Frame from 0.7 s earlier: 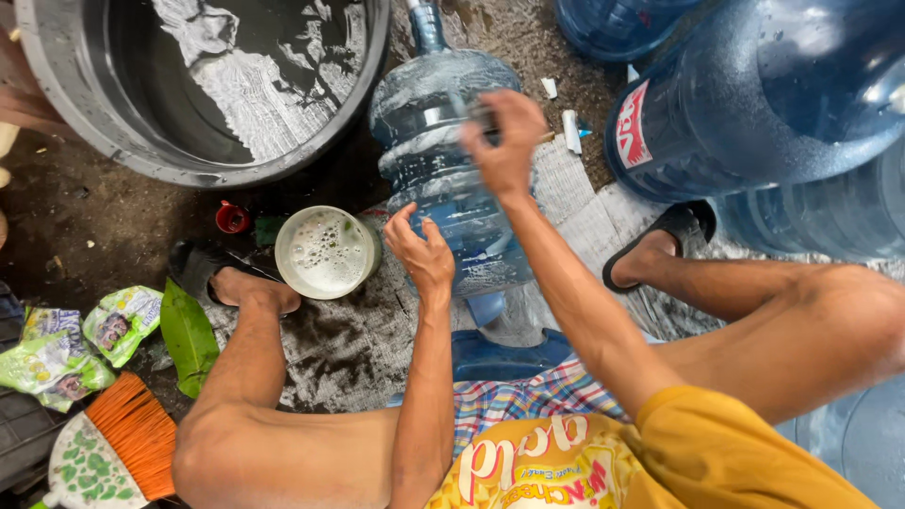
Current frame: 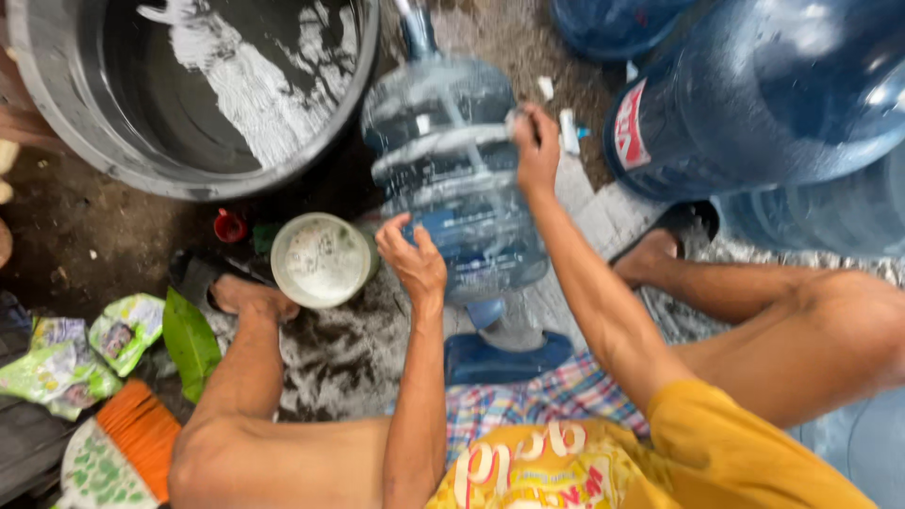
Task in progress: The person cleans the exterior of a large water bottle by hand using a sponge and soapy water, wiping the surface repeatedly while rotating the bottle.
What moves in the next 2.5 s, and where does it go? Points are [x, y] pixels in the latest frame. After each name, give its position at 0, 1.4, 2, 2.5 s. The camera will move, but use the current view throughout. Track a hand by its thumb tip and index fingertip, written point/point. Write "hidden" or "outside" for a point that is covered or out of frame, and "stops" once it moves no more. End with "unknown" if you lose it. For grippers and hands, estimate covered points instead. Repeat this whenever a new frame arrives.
small dark scrubbing sponge: [522, 126] [532, 181] [527, 191] [515, 224]
right hand: [515, 124]/[524, 109] [528, 174]/[540, 155] [506, 210]/[522, 178] [500, 242]/[517, 206]

